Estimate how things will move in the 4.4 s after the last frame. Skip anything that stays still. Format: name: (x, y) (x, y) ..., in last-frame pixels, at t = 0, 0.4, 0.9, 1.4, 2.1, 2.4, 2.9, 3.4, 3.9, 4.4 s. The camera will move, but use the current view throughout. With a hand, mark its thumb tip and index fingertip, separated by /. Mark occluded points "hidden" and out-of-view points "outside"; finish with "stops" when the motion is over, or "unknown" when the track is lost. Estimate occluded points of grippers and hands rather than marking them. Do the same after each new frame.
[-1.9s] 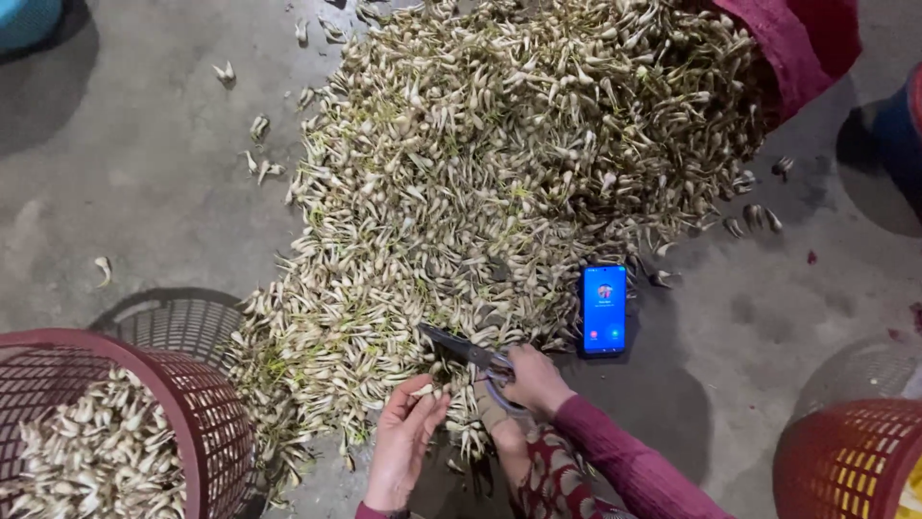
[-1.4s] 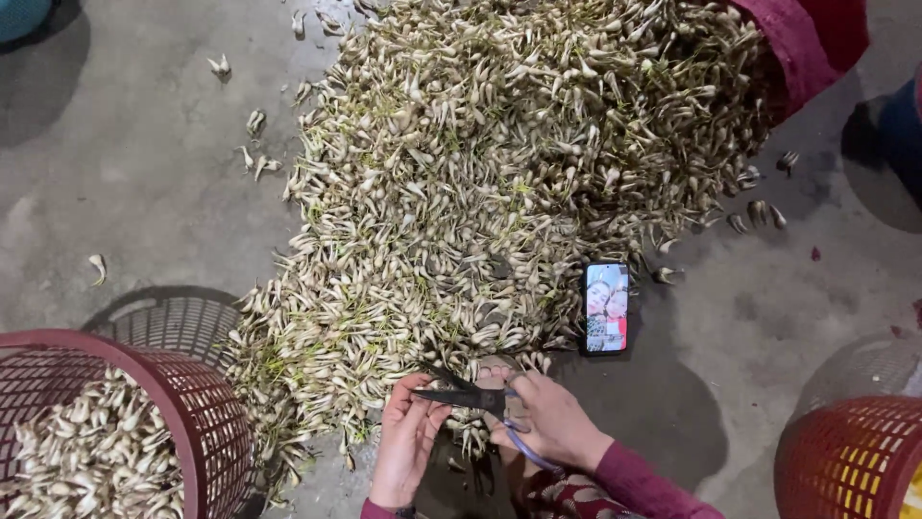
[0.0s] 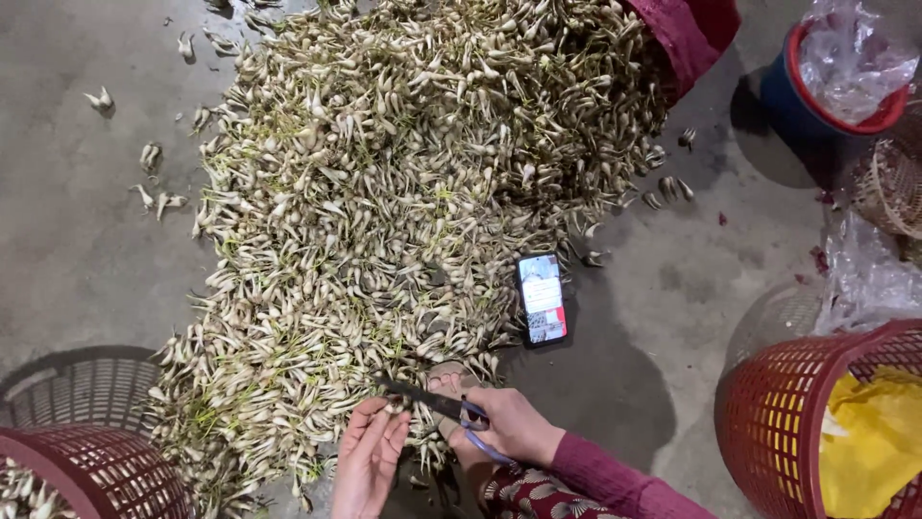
purple-handled scissors: (452, 409) (440, 365) (442, 377) (437, 411) (495, 362) (697, 343) (902, 408) (625, 504) outside outside
small white scallion bulb: (393, 404) (413, 418) (413, 416) (371, 419) (385, 409) hidden hidden hidden hidden hidden
small white scallion bulb: hidden hidden hidden hidden hidden hidden hidden (366, 387) (487, 513) (455, 501)
left hand: (381, 418)/(387, 401) (422, 429)/(409, 396) (418, 428)/(411, 404) (388, 424)/(374, 403) (374, 415)/(383, 391) (88, 457)/(84, 449) (377, 414)/(378, 400) (363, 392)/(362, 371) outside/(478, 497) (446, 511)/(436, 504)
right hand: (457, 433)/(482, 424) (429, 423)/(436, 399) (439, 411)/(449, 397) (446, 443)/(468, 403) (488, 380)/(501, 381) (679, 338)/(681, 329) (860, 411)/(861, 396) outside outside outside

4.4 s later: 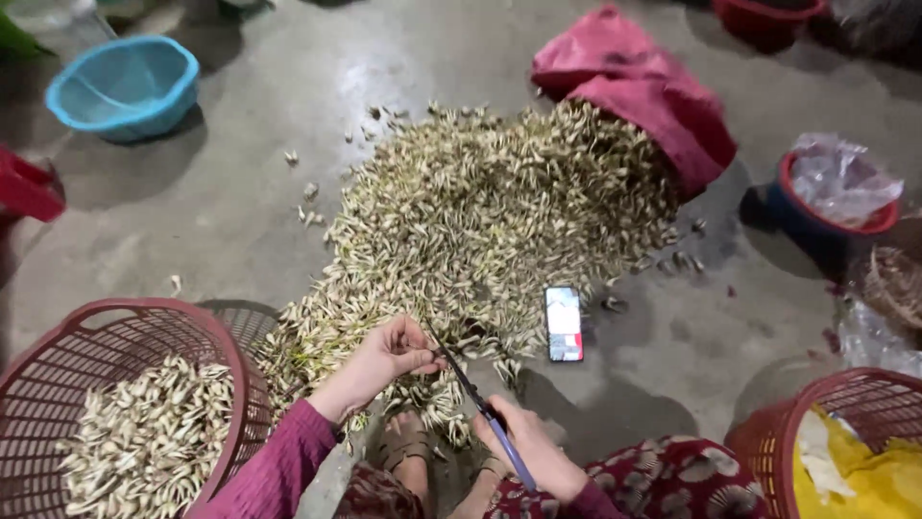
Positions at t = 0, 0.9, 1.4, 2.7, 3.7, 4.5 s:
purple-handled scissors: (480, 404) (474, 389) (456, 395) (452, 389) (458, 389) (450, 398)
left hand: (427, 357)/(421, 348) (403, 353)/(402, 349) (387, 355)/(386, 341) (355, 358)/(351, 351) (260, 335)/(254, 317) (351, 361)/(353, 352)
right hand: (476, 425)/(486, 426) (468, 403)/(483, 410) (453, 411)/(467, 405) (445, 404)/(469, 411) (451, 404)/(469, 407) (446, 408)/(456, 415)

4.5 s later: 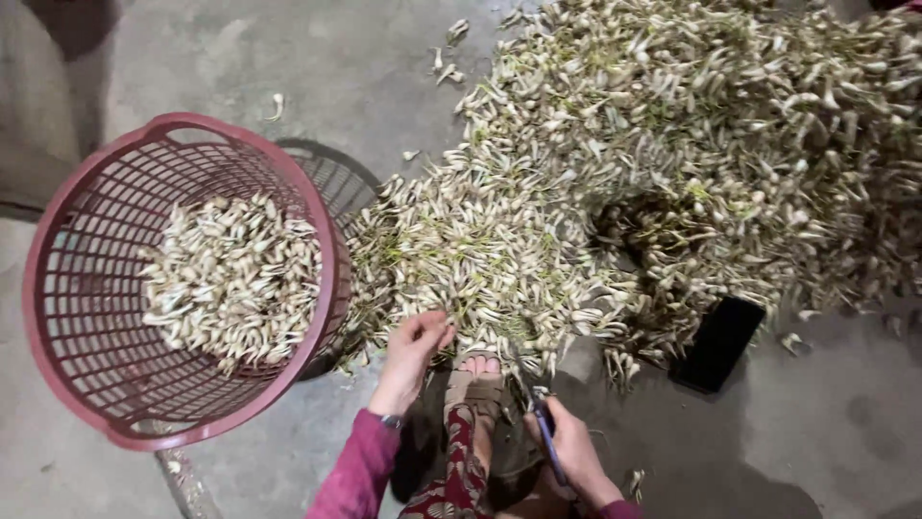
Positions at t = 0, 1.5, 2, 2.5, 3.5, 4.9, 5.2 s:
purple-handled scissors: (534, 404) (518, 401) (520, 404) (532, 386) (513, 405) (523, 407) (532, 397)
small white scallion bulb: (445, 321) (467, 366) (477, 367) hidden hidden hidden hidden
small white scallion bulb: hidden hidden hidden hidden (466, 368) (440, 347) hidden
left hand: (439, 329)/(443, 316) (467, 372)/(469, 363) (471, 371)/(475, 359) (420, 305)/(428, 296) (461, 371)/(463, 372) (421, 356)/(434, 339) (401, 355)/(409, 324)
right hand: (529, 418)/(534, 421) (511, 436)/(536, 411) (508, 438)/(539, 437) (523, 419)/(551, 428) (506, 438)/(536, 431) (512, 429)/(536, 437) (522, 421)/(546, 428)

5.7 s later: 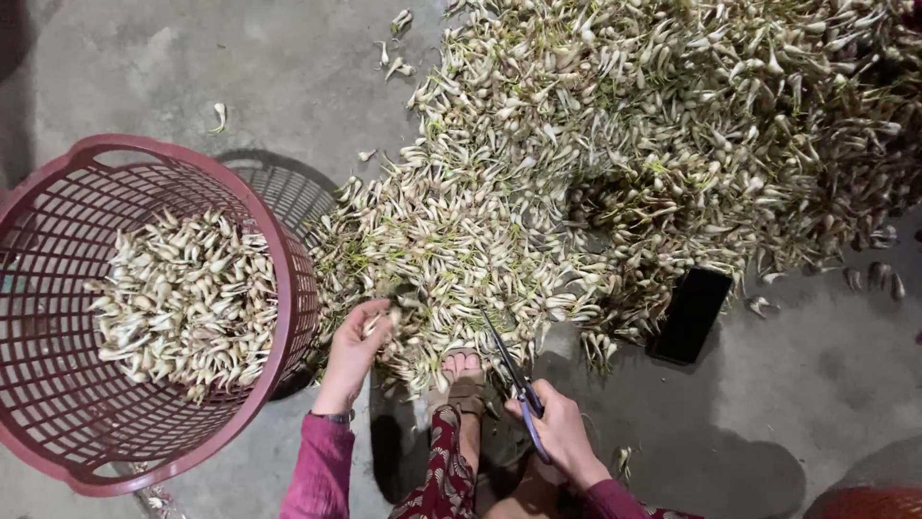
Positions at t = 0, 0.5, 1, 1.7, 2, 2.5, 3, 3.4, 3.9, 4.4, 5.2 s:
purple-handled scissors: (516, 376) (515, 377) (513, 385) (483, 361) (492, 362) (495, 355) (496, 367) (515, 347) (515, 351) stops
small white scallion bulb: hidden hidden hidden (404, 345) (401, 348) (467, 378) (478, 384) (480, 378) (481, 379) (479, 381) (474, 382)
left hand: (390, 325)/(390, 306) (350, 344)/(358, 319) (394, 323)/(387, 312) (404, 355)/(407, 329) (400, 362)/(401, 334) (455, 374)/(463, 365) (459, 390)/(461, 386) (462, 387)/(467, 388) (467, 387)/(471, 382) (466, 393)/(475, 382) (462, 394)/(466, 377)
right hand: (509, 406)/(532, 412) (508, 406)/(534, 413) (508, 409)/(530, 414) (477, 392)/(500, 397) (485, 392)/(504, 396) (477, 393)/(486, 381) (489, 394)/(493, 378) (488, 381)/(497, 368) (486, 385)/(494, 374) stops

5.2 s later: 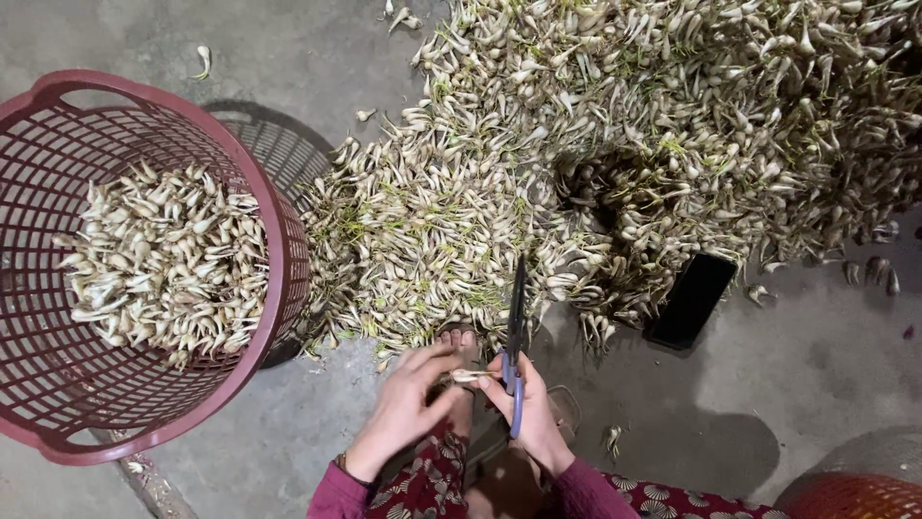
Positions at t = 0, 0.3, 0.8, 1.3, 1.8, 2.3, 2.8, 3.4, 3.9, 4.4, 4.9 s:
purple-handled scissors: (514, 349) (497, 363) (475, 382) (485, 377) (474, 382) (483, 358) (483, 358) (485, 361) (487, 365) (480, 366) (470, 376)
small white scallion bulb: (468, 376) (446, 357) (423, 350) (429, 345) (425, 347) hidden hidden hidden hidden hidden hidden
small white scallion bulb: hidden hidden hidden hidden hidden hidden hidden hidden hidden (383, 311) (407, 329)
left hand: (455, 388)/(460, 371) (444, 360)/(452, 354) (425, 358)/(422, 362) (408, 347)/(411, 329) (414, 355)/(418, 343) (310, 313)/(321, 297) (358, 312)/(350, 303) (381, 314)/(381, 315) (390, 315)/(391, 305) (382, 320)/(389, 314) (405, 339)/(413, 329)
right hand: (480, 384)/(487, 369) (480, 390)/(493, 370) (467, 410)/(490, 404) (473, 402)/(494, 387) (467, 412)/(491, 395) (477, 394)/(500, 391) (480, 389)/(500, 386) (477, 385)/(496, 389) (478, 387)/(499, 391) (472, 390)/(496, 396) (461, 402)/(490, 397)

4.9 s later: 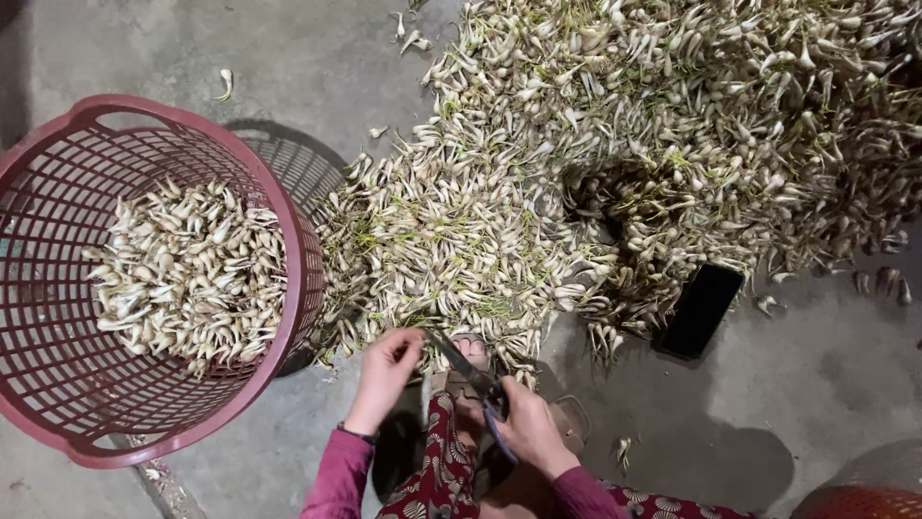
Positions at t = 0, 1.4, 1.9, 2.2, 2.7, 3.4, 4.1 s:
purple-handled scissors: (481, 385) (474, 389) (502, 372) (503, 365) (507, 358) stops
left hand: (417, 347)/(425, 337) (402, 347)/(410, 333) (413, 264)/(382, 208) (397, 280)/(398, 245) (360, 292)/(353, 284) (391, 367)/(381, 320) (361, 362)/(368, 334)
right hand: (473, 411)/(501, 406) (466, 417)/(494, 413) (490, 395)/(509, 394) (497, 389)/(509, 395) (499, 382)/(514, 388) (497, 382)/(508, 387) (498, 382)/(505, 386)

